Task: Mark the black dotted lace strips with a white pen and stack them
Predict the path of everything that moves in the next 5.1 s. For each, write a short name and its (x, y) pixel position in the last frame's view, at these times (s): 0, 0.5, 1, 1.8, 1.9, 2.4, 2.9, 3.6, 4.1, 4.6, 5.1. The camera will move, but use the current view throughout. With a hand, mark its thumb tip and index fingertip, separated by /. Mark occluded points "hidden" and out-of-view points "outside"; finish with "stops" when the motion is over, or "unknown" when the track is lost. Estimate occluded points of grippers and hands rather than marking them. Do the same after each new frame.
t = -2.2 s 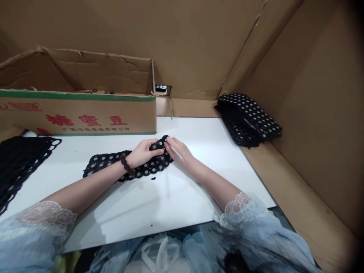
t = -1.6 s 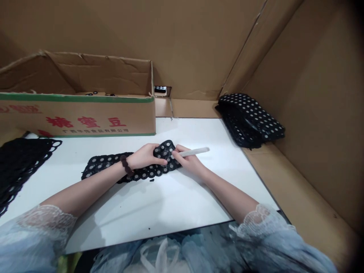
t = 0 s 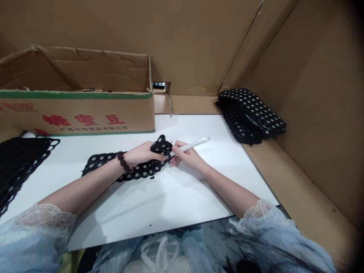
white pen: (192, 145) (179, 159) (193, 143) (201, 142) (201, 143) (200, 144) (190, 155) (199, 141) (199, 143) (199, 144) (184, 160)
left hand: (167, 158)/(169, 157) (165, 156)/(165, 156) (169, 149)/(167, 142) (173, 148)/(170, 154) (173, 148)/(171, 155) (173, 150)/(172, 156) (172, 152)/(170, 159) (170, 148)/(166, 154) (173, 155)/(170, 155) (172, 155)/(170, 155) (172, 152)/(171, 153)
right hand: (173, 147)/(178, 154) (168, 150)/(170, 155) (176, 146)/(180, 155) (183, 139)/(182, 148) (183, 139)/(182, 148) (181, 141)/(180, 149) (175, 145)/(176, 151) (180, 141)/(179, 150) (180, 143)/(175, 149) (180, 144)/(174, 149) (172, 147)/(172, 149)

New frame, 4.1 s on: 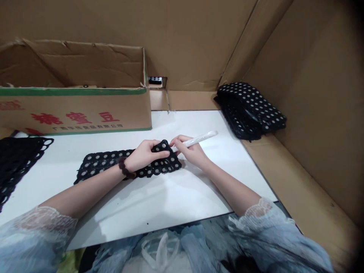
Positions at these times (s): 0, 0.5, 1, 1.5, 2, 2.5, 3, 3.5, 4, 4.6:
white pen: (197, 140) (196, 141) (181, 158) (196, 138) (193, 142) (179, 158) (195, 140) (195, 142) (180, 159) (212, 132)
left hand: (170, 152)/(167, 153) (169, 152)/(167, 153) (169, 149)/(168, 150) (166, 144)/(164, 146) (167, 155)/(164, 154) (166, 149)/(164, 151) (166, 145)/(163, 147) (169, 151)/(164, 153) (168, 152)/(165, 155) (169, 149)/(168, 144)
right hand: (176, 140)/(172, 146) (176, 141)/(170, 146) (169, 144)/(169, 146) (176, 138)/(178, 147) (173, 144)/(177, 152) (166, 145)/(168, 150) (176, 139)/(178, 148) (174, 141)/(178, 150) (170, 146)/(173, 151) (192, 129)/(195, 131)

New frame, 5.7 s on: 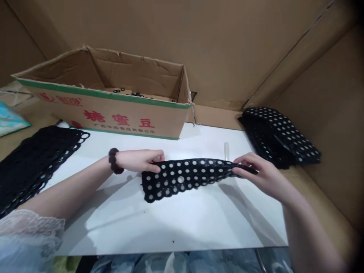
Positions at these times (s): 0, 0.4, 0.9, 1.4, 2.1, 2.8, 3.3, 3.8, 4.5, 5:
black dotted lace strip: (192, 174) (199, 182) (198, 180) (199, 179) (199, 180) (200, 179) (200, 179) (199, 178) (205, 179) (205, 179)
left hand: (157, 168)/(159, 165) (165, 170)/(170, 165) (167, 172)/(171, 167) (169, 165)/(168, 167) (170, 163)/(168, 167) (167, 156)/(168, 156) (164, 164)/(172, 159) (171, 159)/(171, 162) (168, 165)/(175, 161) (172, 170)/(171, 164)
right hand: (232, 170)/(231, 167) (192, 173)/(191, 167) (170, 169)/(169, 161) (173, 163)/(172, 156) (169, 169)/(173, 168) (173, 163)/(175, 164) (174, 162)/(174, 163) (171, 169)/(174, 166) stops

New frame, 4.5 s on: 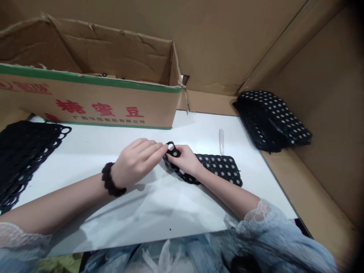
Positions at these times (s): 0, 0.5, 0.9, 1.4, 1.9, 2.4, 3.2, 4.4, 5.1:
black dotted lace strip: (200, 168) (200, 167) (198, 166) (199, 164) (194, 171) (196, 171) (194, 170) (196, 173) (192, 173)
left hand: (160, 156)/(168, 151) (165, 161)/(165, 155) (157, 146)/(159, 146) (163, 162)/(172, 159) (164, 153)/(169, 143) (140, 124)/(143, 122) (161, 150)/(166, 147) unknown
right hand: (166, 156)/(168, 158) (166, 158)/(167, 159) (166, 162)/(172, 161) (173, 147)/(172, 148) (171, 148)/(172, 145) (172, 150)/(177, 148) (173, 150)/(173, 148) (173, 154)/(174, 152) (177, 155)/(176, 160)

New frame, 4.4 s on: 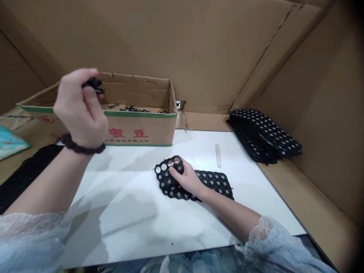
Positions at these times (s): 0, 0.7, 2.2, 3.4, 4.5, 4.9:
black dotted lace strip: (193, 184) (190, 185) (195, 188) (192, 188) (193, 194) (193, 194)
right hand: (172, 168)/(173, 166) (176, 168)/(175, 173) (176, 164)/(178, 170) (177, 169)/(176, 169) (173, 170)/(170, 169) (174, 170)/(173, 171)

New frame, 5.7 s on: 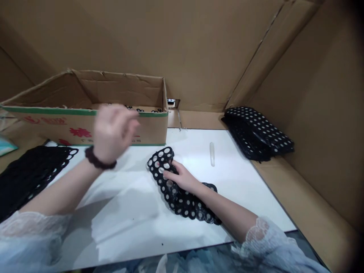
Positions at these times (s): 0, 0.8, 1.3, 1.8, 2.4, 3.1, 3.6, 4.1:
black dotted lace strip: (181, 193) (182, 196) (184, 191) (185, 195) (185, 194) (183, 202) stops
left hand: (140, 127)/(139, 116) (144, 128)/(143, 132) (152, 143)/(153, 134) (164, 162)/(165, 163) (134, 104)/(130, 97) (127, 115)/(129, 115) (164, 156)/(164, 151) (168, 165)/(168, 166)
right hand: (165, 172)/(160, 164) (167, 178)/(158, 175) (171, 163)/(168, 165) (170, 170)/(170, 170) (174, 163)/(173, 165) (171, 164)/(172, 167) (169, 170)/(169, 170) (172, 171)/(170, 171)

